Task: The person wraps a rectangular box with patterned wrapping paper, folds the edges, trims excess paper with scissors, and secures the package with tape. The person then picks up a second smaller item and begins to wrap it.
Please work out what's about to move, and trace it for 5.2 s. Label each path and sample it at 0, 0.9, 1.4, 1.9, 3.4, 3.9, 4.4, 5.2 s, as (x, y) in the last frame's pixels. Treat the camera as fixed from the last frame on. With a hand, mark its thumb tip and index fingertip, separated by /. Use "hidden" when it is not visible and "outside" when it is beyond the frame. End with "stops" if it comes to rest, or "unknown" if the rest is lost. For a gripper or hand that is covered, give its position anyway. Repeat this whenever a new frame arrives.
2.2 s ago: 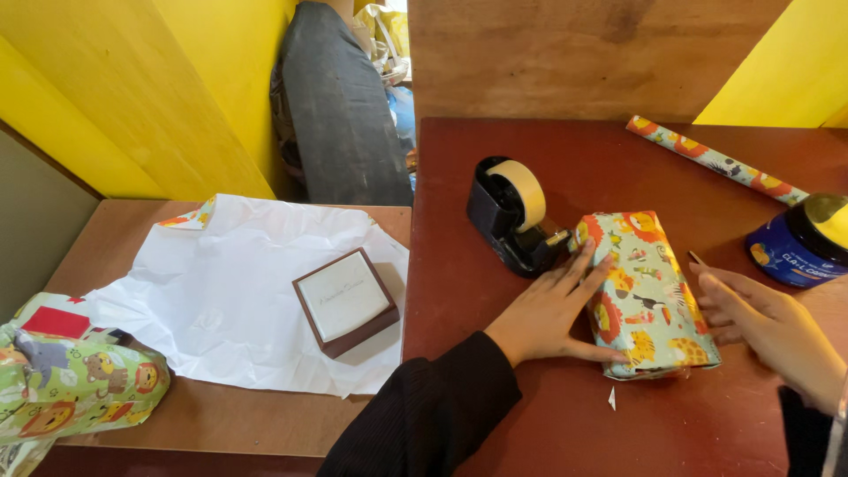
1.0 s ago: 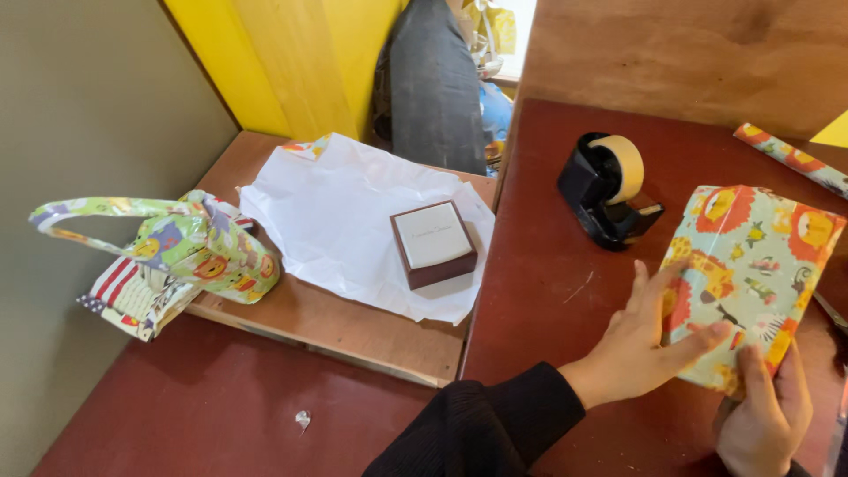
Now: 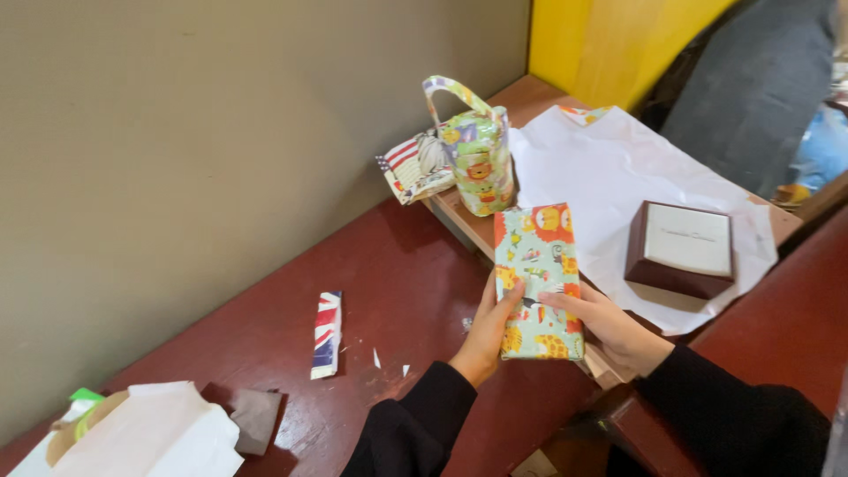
box wrapped in animal-print paper: (538, 281) (405, 286) (402, 278) (402, 278) (402, 278) (401, 287) (374, 256) (374, 256)
American flag print paper pouch: (417, 167) (417, 167) (417, 167) (410, 148) (442, 304) (470, 288) (470, 302) (397, 374)
Union Jack print paper strip: (326, 334) (326, 334) (326, 334) (326, 334) (326, 334) (326, 334) (326, 334) (402, 286)
left hand: (517, 285)/(515, 263) (400, 299)/(376, 286) (399, 203)/(397, 201) (394, 184)/(390, 181) (414, 290)/(412, 279) (438, 331)/(419, 307) (360, 308)/(329, 308) (388, 329)/(397, 324)
right hand: (547, 297)/(536, 288) (505, 310)/(493, 282) (506, 301)/(496, 277) (506, 296)/(499, 272) (497, 264)/(491, 251) (509, 250)/(506, 247) (503, 264)/(503, 264) (447, 293)/(456, 244)

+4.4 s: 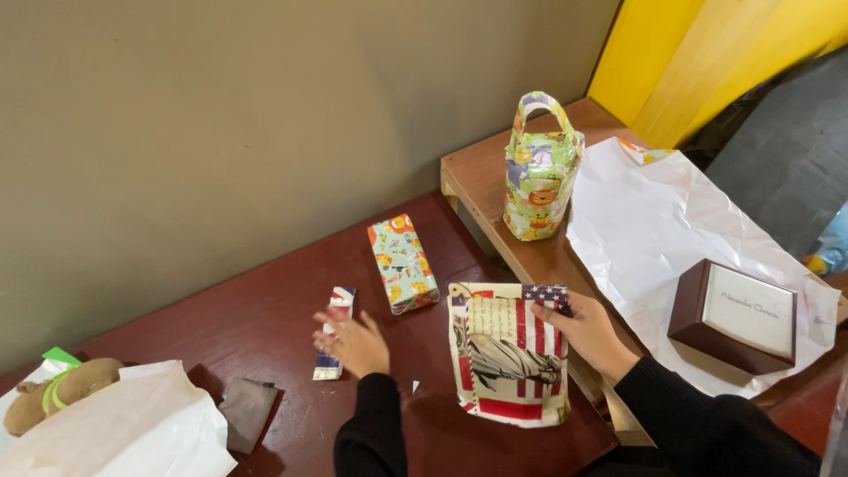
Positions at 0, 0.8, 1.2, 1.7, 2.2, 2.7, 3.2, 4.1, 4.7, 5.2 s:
American flag print paper pouch: (510, 354) (450, 421) stops
Union Jack print paper strip: (334, 331) (428, 308) (446, 308) (437, 304) (451, 307) (497, 283) (440, 289) (468, 347) (446, 331) (472, 337)
left hand: (364, 314)/(331, 307) (399, 352)/(408, 347) (417, 352)/(432, 336) (366, 337)/(370, 334) (355, 337)/(331, 320) (470, 320)/(457, 289) (467, 327)/(462, 322) (393, 319)/(394, 316) (430, 343)/(432, 335) (470, 335)/(472, 335)
right hand: (537, 309)/(534, 307) (475, 330)/(498, 281) (448, 378)/(444, 359) (522, 267)/(508, 266) (536, 250)/(523, 251) (538, 252)/(526, 256) (501, 285)/(493, 257) (508, 277)/(499, 278) (477, 322)/(468, 304) (499, 335)/(495, 327)

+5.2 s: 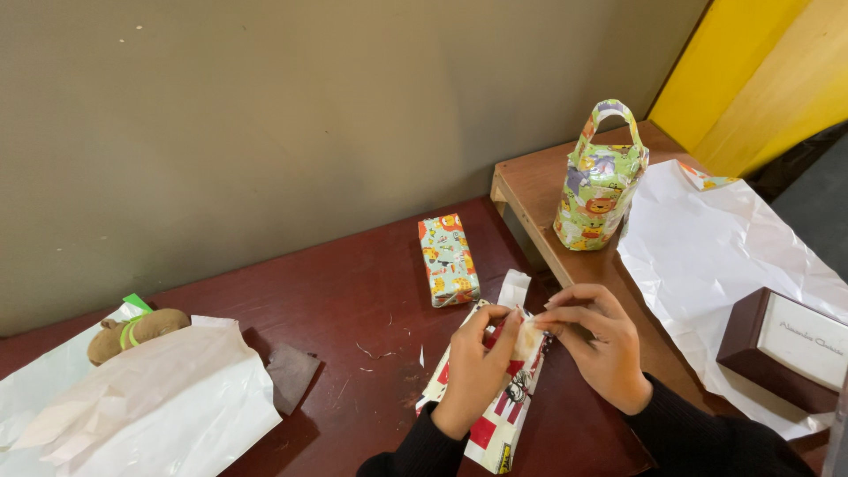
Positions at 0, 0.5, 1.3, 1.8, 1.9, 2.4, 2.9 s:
Union Jack print paper strip: (519, 322) (492, 338) (495, 320) (501, 322) (501, 324) (542, 317) (567, 326)
left hand: (520, 317)/(520, 321) (455, 301)/(462, 304) (481, 310)/(484, 311) (485, 308)/(490, 310) (489, 307)/(493, 308) (541, 296)/(543, 298) (572, 300)/(574, 304)
right hand: (545, 324)/(543, 315) (590, 294)/(587, 268) (585, 293)/(577, 284) (583, 302)/(569, 273) (579, 304)/(572, 283) (587, 325)/(582, 316) (593, 350)/(590, 336)

